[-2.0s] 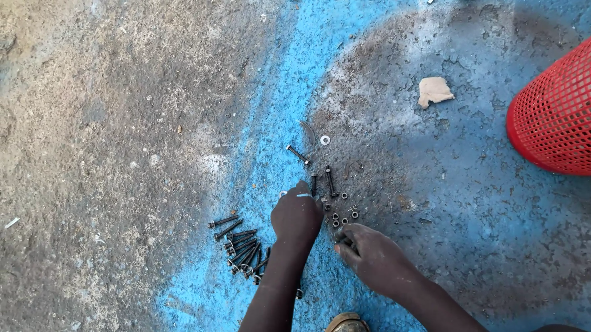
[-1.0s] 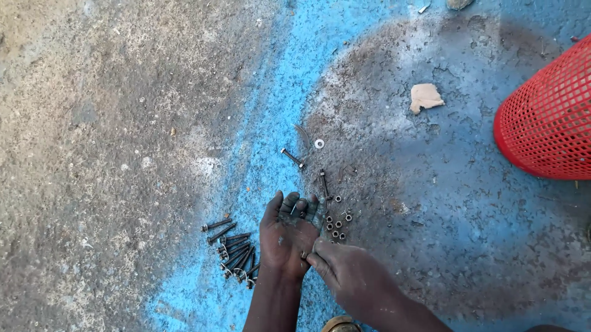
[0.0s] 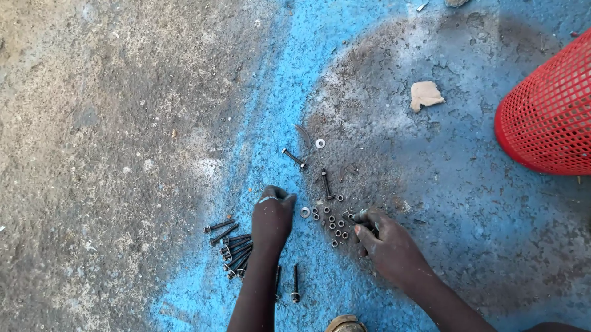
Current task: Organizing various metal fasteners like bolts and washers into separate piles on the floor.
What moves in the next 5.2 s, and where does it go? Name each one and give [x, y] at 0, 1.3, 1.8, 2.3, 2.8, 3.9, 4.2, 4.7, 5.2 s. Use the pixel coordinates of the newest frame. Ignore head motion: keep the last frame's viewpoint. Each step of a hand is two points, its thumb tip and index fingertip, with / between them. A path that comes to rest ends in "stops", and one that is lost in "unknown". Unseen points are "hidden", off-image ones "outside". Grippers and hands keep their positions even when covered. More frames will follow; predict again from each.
black hex bolt: [360, 222] [326, 238] [314, 253] [304, 267] [293, 279] stops
black hex bolt: [326, 184] [326, 184] [326, 184] [327, 179] [385, 214] [343, 222] [347, 217] [361, 219] [350, 242]
silver flat washer: hidden [319, 236] [308, 257] [299, 276] [290, 293] stops
small hex nut: [330, 197] [330, 197] [330, 197] [333, 195] [382, 232] [311, 200] [318, 204] hidden hidden
left hand: [291, 198]/[285, 201] [319, 222]/[309, 231] [316, 235]/[305, 238] [327, 198]/[310, 200] [369, 220]/[366, 216] [266, 183]/[291, 184] [275, 184]/[300, 189] [334, 197]/[339, 197] [334, 209]/[344, 227]
right hand: [360, 232]/[355, 229] [321, 250]/[329, 232] [322, 269]/[323, 268] [332, 256]/[330, 256] [380, 212]/[371, 210] [346, 231]/[352, 237] [348, 230]/[359, 219] [355, 225]/[360, 230] [349, 248]/[349, 245]

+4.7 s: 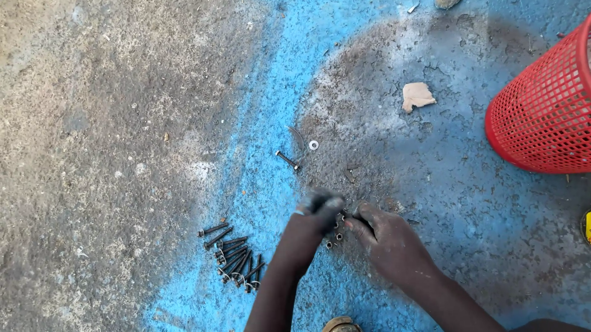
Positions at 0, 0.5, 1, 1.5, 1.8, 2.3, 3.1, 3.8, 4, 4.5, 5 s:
black hex bolt: [356, 219] [345, 243] [358, 223] [361, 230] [364, 229] [345, 222] [348, 231] [300, 288] stops
black hex bolt: [287, 160] [287, 160] [287, 160] [287, 160] [287, 160] [287, 160] [287, 160] [287, 160] [287, 160] [309, 180] [368, 196]
silver flat washer: [300, 212] [300, 212] [300, 212] [303, 213] [315, 215] [338, 220] [349, 232] [300, 299] stops
small hex nut: [296, 167] [296, 167] [296, 167] [296, 167] [296, 167] [296, 167] [296, 167] [296, 167] [296, 167] [320, 195] [319, 189]
left hand: [329, 198]/[334, 199] [330, 211]/[340, 229] [283, 212]/[287, 212] [302, 219]/[294, 209] [311, 221]/[308, 223] [328, 222]/[336, 223] [344, 232]/[339, 227] [308, 254]/[289, 249] [284, 181]/[287, 170] [310, 182]/[289, 172] [367, 194]/[360, 196]
right hand: [351, 227]/[355, 231] [345, 249]/[345, 246] [355, 232]/[367, 235] [355, 235]/[359, 239] [361, 235]/[361, 235] [355, 234]/[350, 228] [347, 243]/[353, 209] [355, 246]/[353, 243] [355, 239]/[354, 238] [360, 219]/[355, 217] [374, 195]/[370, 197]

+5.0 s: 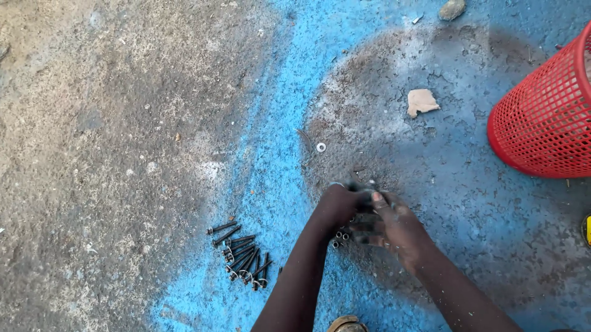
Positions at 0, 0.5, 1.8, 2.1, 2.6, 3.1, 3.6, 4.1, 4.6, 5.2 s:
black hex bolt: [371, 192] [351, 211] [348, 192] [350, 205] [362, 213] [363, 219] [368, 214] [362, 223] [357, 232] [349, 247]
silver flat washer: [320, 147] [320, 147] [320, 147] [320, 147] [320, 147] [320, 147] [335, 178] [351, 213] [346, 227] hidden
left hand: [369, 193]/[362, 195] [314, 158]/[326, 166] [315, 164]/[321, 170] [337, 179]/[344, 198] [332, 190]/[331, 193] [326, 195]/[316, 193] [329, 156]/[322, 155] [351, 214]/[355, 223] [342, 228]/[339, 226] [339, 248]/[335, 250]
right hand: [376, 193]/[372, 196] [355, 213]/[350, 219] [354, 197]/[358, 202] [351, 214]/[355, 211] [355, 219]/[366, 220] [365, 229]/[363, 233] [373, 225]/[368, 225] [368, 231]/[362, 227] [363, 240]/[357, 236] [347, 260]/[346, 239]

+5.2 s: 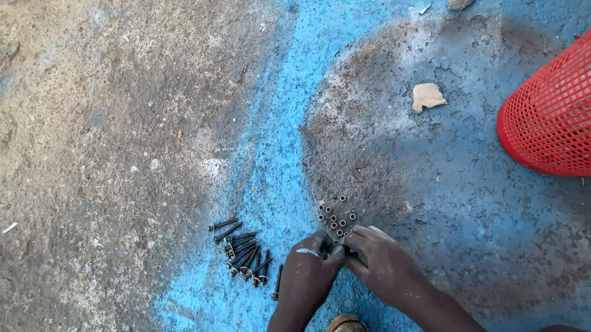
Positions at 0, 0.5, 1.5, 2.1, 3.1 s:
black hex bolt: [348, 251] [363, 271] [363, 276] stops
bunch of hex nuts: [335, 219] [335, 219] [328, 218] [325, 220] [326, 211]
left hand: [338, 252]/[334, 253] [309, 227]/[304, 221] [317, 219]/[311, 214] [303, 218]/[313, 217] [319, 215]/[314, 195]
right hand: [348, 263]/[347, 241] [367, 267]/[375, 252] [345, 238]/[341, 219] [347, 246]/[342, 225] [337, 212]/[333, 197]

